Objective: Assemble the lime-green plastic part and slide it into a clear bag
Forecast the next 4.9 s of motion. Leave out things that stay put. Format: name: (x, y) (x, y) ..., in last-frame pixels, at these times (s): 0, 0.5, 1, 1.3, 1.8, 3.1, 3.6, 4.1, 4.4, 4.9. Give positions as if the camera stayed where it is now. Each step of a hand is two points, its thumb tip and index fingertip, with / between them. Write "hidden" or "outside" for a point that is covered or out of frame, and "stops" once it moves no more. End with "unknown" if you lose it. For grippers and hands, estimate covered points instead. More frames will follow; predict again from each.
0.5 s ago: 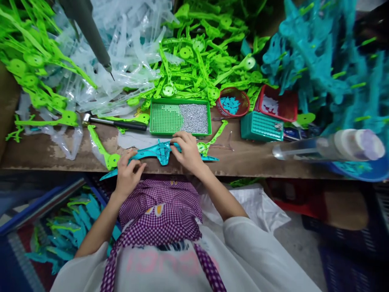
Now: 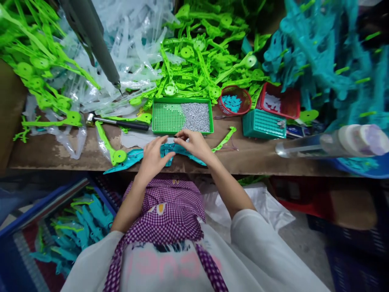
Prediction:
lime-green plastic arm with disc: (220, 144) (220, 144) (220, 144) (220, 144) (220, 144) (220, 144) (220, 144) (246, 136) (246, 137) (251, 136)
left hand: (170, 151)/(167, 139) (173, 141)/(172, 132) (172, 146)/(177, 143) (172, 144)/(176, 143) (173, 140)/(175, 139) (225, 147)/(220, 153) (224, 148)/(224, 150) (212, 148)/(210, 148) (211, 147)/(210, 147) (215, 147)/(214, 148)
right hand: (174, 139)/(174, 139) (182, 144)/(176, 143) (183, 147)/(177, 146) (182, 139)/(175, 136) (177, 140)/(175, 141) (227, 153)/(226, 150) (227, 148)/(222, 146) (219, 148)/(213, 149) stops

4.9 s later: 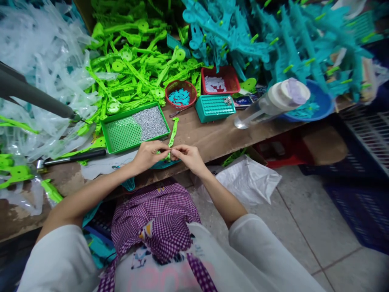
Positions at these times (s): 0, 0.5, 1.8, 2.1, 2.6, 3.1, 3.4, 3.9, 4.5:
lime-green plastic arm with disc: (172, 140) (173, 137) (177, 146) stops
left hand: (169, 150)/(170, 151) (171, 150)/(172, 152) (175, 164)/(176, 151) (176, 165)/(177, 153) (176, 166)/(182, 142) stops
right hand: (172, 151)/(171, 152) (173, 150)/(173, 152) (182, 136)/(183, 138) (184, 136)/(183, 138) (185, 137)/(185, 139) (182, 137)/(183, 138) (184, 138)/(181, 138) (183, 137)/(180, 138) (180, 142)/(182, 136)

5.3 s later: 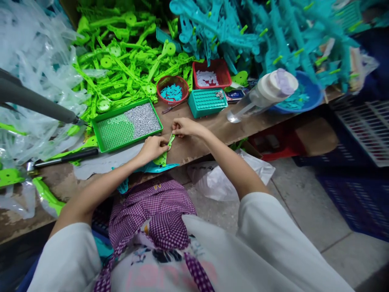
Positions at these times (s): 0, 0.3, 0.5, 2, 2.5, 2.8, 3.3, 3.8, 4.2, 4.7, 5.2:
teal plastic toy bow body: (123, 184) (123, 184) (123, 184) (123, 184) (123, 184) (123, 184) (123, 184) (123, 184) (123, 184) (123, 184) (122, 173)
left hand: (168, 146)/(169, 144) (174, 144)/(177, 144) (173, 144)/(177, 144) (168, 148)/(166, 147) (168, 148)/(166, 148) (168, 148)/(166, 148) (168, 148)/(166, 148) (168, 148)/(166, 148) (167, 148)/(166, 149) (162, 154)/(166, 152) (161, 160)/(166, 158)
right hand: (173, 134)/(175, 130) (171, 134)/(175, 130) (172, 135)/(175, 130) (175, 133)/(173, 133) (173, 141)/(172, 141) (173, 140)/(172, 140) (175, 140)/(174, 137) (175, 144)/(170, 141) (174, 148)/(165, 144) (169, 147)/(166, 145) (166, 147)/(167, 145)

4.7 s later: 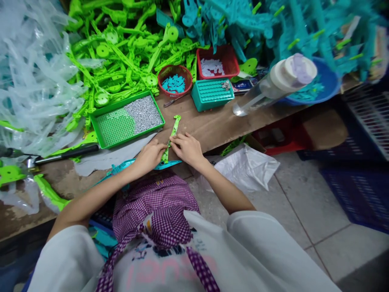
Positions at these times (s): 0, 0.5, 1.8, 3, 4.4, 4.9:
teal plastic toy bow body: (122, 170) (123, 170) (113, 176) (116, 176) (118, 176) (119, 178)
left hand: (164, 150)/(168, 148) (163, 156)/(168, 154) (140, 163)/(150, 162) (139, 159)/(151, 163) (140, 156)/(151, 160) (141, 159)/(144, 163)

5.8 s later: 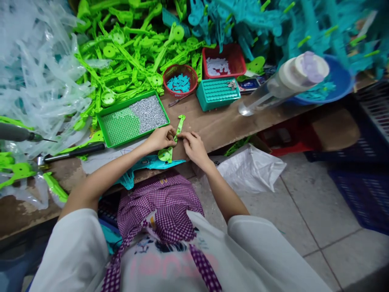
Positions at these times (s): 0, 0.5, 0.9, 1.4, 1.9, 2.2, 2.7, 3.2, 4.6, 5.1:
left hand: (175, 145)/(176, 138) (174, 146)/(173, 138) (175, 147)/(172, 138) (174, 147)/(172, 138) (173, 146)/(172, 137) (173, 146)/(172, 137) (173, 146)/(172, 138) (158, 155)/(159, 154) (170, 152)/(173, 144) (170, 151)/(175, 144)
right hand: (185, 140)/(176, 136) (178, 140)/(175, 140) (173, 144)/(175, 139) (181, 114)/(179, 118) (174, 157)/(168, 155) (174, 155)/(166, 151) (175, 156)/(168, 151) (174, 159)/(165, 153) (176, 146)/(172, 144) (174, 144)/(172, 144)

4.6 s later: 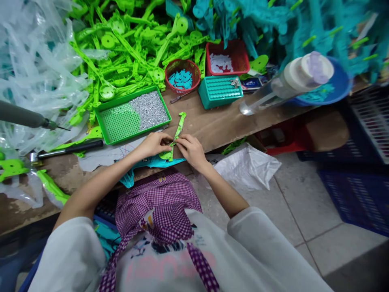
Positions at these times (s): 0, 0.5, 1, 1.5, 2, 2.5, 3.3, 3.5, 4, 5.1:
left hand: (171, 150)/(174, 141) (171, 149)/(176, 141) (171, 149)/(175, 140) (172, 149)/(175, 145) (169, 147)/(172, 143) (170, 148)/(174, 143) (162, 153)/(164, 154) (162, 154)/(162, 155) (167, 149)/(165, 148) (165, 149)/(172, 137)

